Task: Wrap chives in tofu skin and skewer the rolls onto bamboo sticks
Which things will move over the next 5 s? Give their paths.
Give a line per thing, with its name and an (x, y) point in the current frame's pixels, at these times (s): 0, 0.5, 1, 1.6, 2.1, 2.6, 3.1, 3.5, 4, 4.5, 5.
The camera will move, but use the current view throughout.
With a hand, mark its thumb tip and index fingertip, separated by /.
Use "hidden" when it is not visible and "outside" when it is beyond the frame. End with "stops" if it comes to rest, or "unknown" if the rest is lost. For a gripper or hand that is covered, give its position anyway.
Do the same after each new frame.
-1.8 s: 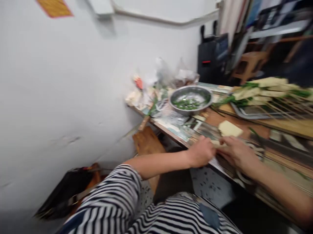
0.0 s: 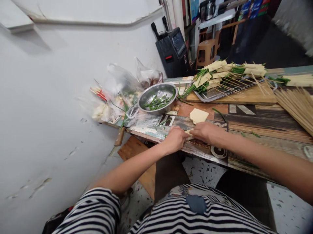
tofu skin sheet rolled around chives: (189, 133) (187, 135) (188, 134) (188, 133) (188, 133) (190, 132) (227, 135) (255, 132) (259, 135) stops
bamboo skewer: hidden hidden hidden hidden hidden hidden hidden hidden hidden outside (285, 173)
left hand: (186, 138)/(186, 143) (184, 135)/(185, 136) (188, 139)/(186, 138) (187, 136)/(186, 138) (186, 135)/(185, 134) (190, 134)/(187, 136) (223, 137)/(220, 139) (246, 137)/(242, 137) (250, 139)/(252, 138) (254, 138)/(249, 139) (251, 137)/(249, 140)
right hand: (194, 137)/(193, 138) (191, 138)/(195, 139) (191, 134)/(196, 136) (191, 133)/(194, 136) (190, 133)/(193, 134) (192, 136)/(193, 136) (230, 140)/(229, 139) outside outside outside outside/(293, 188)

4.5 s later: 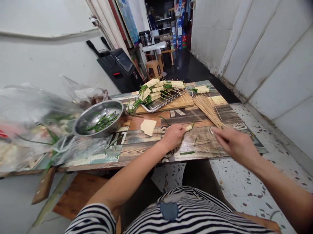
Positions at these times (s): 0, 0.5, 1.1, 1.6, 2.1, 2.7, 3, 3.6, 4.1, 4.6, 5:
tofu skin sheet rolled around chives: (187, 129) (187, 128) (187, 128) (187, 128) (187, 127) (199, 117) (198, 120) (195, 121) (195, 121) (195, 121) hidden
pale square tofu skin sheet: (148, 127) (148, 127) (148, 127) (148, 127) (148, 127) (148, 127) (148, 127) (148, 127) (145, 125) (135, 126) (138, 146)
bamboo skewer: (210, 131) (203, 148) (201, 144) (199, 142) (193, 134) (197, 116) (198, 117) (194, 116) (194, 116) (194, 116) hidden
left hand: (185, 131)/(185, 133) (184, 131)/(185, 133) (184, 130)/(185, 133) (184, 130)/(186, 133) (185, 130)/(186, 133) (195, 123)/(195, 122) (197, 126)/(197, 121) (141, 142)/(144, 141) (132, 146)/(136, 142) (115, 149)/(116, 140) (133, 161)/(134, 150)
right hand: (216, 133)/(210, 128) (218, 165)/(209, 156) (216, 162)/(211, 155) (215, 159)/(209, 153) (200, 141)/(197, 140) (207, 127)/(205, 125) (209, 125)/(210, 125) (154, 131)/(155, 129) (146, 128)/(149, 130) (133, 128)/(135, 130) (122, 130)/(126, 130)

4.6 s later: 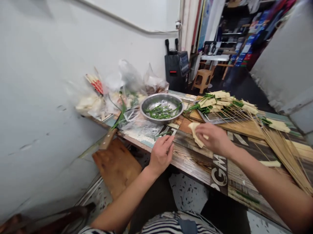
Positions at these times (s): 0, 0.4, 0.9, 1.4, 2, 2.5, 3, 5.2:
pale square tofu skin sheet: (195, 133) (188, 152) stops
small bunch of green chives: hidden (156, 111) (157, 113) (163, 113) (158, 115) (158, 98) (159, 96) (167, 109)
left hand: (173, 146)/(177, 138) (183, 166)/(185, 155) (170, 157)/(172, 147) (165, 155)/(168, 145) (160, 138)/(164, 129) (157, 99)/(159, 100) (156, 89)/(161, 96) (175, 112)/(175, 110)
right hand: (198, 135)/(195, 137) (189, 132)/(188, 133) (162, 121)/(160, 113) (160, 112)/(159, 106) (163, 116)/(163, 116) (160, 101)/(162, 103) (156, 93)/(157, 94) (172, 120)/(171, 120)

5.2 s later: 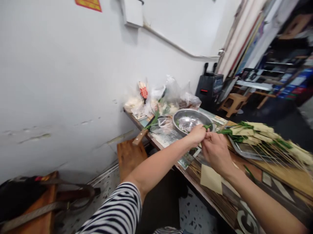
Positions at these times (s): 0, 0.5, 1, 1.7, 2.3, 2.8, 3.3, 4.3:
small bunch of green chives: (206, 129) (225, 198) outside (218, 183) (215, 184) (216, 183) hidden hidden
left hand: (209, 133)/(210, 132) (227, 203)/(216, 202) outside (215, 186)/(216, 189) (215, 192)/(213, 188) (216, 187)/(213, 187) (215, 184)/(216, 187) (216, 191)/(213, 187)
right hand: (207, 141)/(204, 139) (217, 202)/(216, 183) outside (224, 187)/(218, 186) (218, 196)/(216, 192) (219, 186)/(216, 190) (220, 187)/(216, 190) (219, 185)/(214, 182)

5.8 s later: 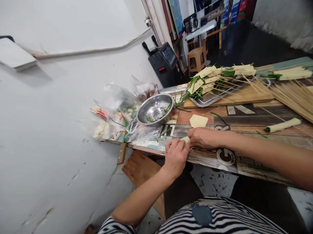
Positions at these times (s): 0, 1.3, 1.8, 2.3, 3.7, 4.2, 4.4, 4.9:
tofu skin sheet rolled around chives: (284, 125) (284, 125) (284, 125) (284, 125) outside (312, 153) outside outside
pale square tofu skin sheet: (186, 140) (186, 140) (187, 137) (208, 134) (269, 117) (277, 122) stops
bamboo skewer: (280, 118) (280, 118) (280, 118) (280, 118) outside outside outside outside
left hand: (190, 148)/(190, 143) (187, 140)/(186, 141) (187, 138)/(185, 139) (205, 136)/(204, 138) (266, 121)/(260, 124) (272, 125)/(263, 129) stops
right hand: (190, 144)/(197, 147) (190, 138)/(193, 140) (190, 136)/(192, 138) (293, 144)/(288, 140) outside outside outside outside

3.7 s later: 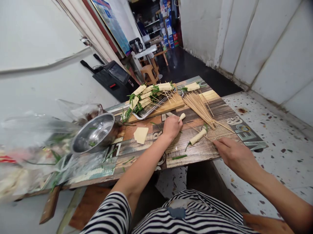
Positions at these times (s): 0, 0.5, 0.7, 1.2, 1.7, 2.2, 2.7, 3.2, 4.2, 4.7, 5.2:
tofu skin sheet rolled around chives: (198, 136) (198, 136) (198, 136) (199, 137) (197, 135) (189, 128) (188, 124) (184, 123) (184, 123) (184, 123) hidden
pale square tofu skin sheet: (181, 118) (185, 120) (185, 120) (185, 120) (185, 120) (186, 121) (186, 120) (183, 122) (183, 122) hidden hidden
bamboo skewer: (203, 136) (203, 134) (203, 134) (203, 135) (202, 134) (196, 128) (195, 129) (195, 129) hidden hidden hidden
pale square tofu skin sheet: (141, 135) (141, 135) (141, 135) (141, 135) (141, 135) (141, 135) (141, 135) (141, 135) (137, 128) (135, 157) (135, 157)
left hand: (181, 121)/(180, 123) (183, 123)/(182, 126) (184, 123)/(182, 127) (184, 123)/(182, 127) (185, 123)/(183, 127) (185, 123)/(184, 128) (186, 127)/(183, 127) (161, 125)/(163, 124) (122, 152)/(127, 149) (98, 164)/(102, 156) (78, 149)/(75, 150)
right hand: (218, 147)/(215, 147) (218, 147)/(215, 146) (219, 146)/(215, 146) (220, 148)/(215, 147) (216, 147)/(214, 149) (205, 135)/(204, 138) (208, 125)/(203, 125) (217, 148)/(210, 141) (129, 125)/(134, 127) (113, 152)/(113, 153) (108, 134)/(109, 135)

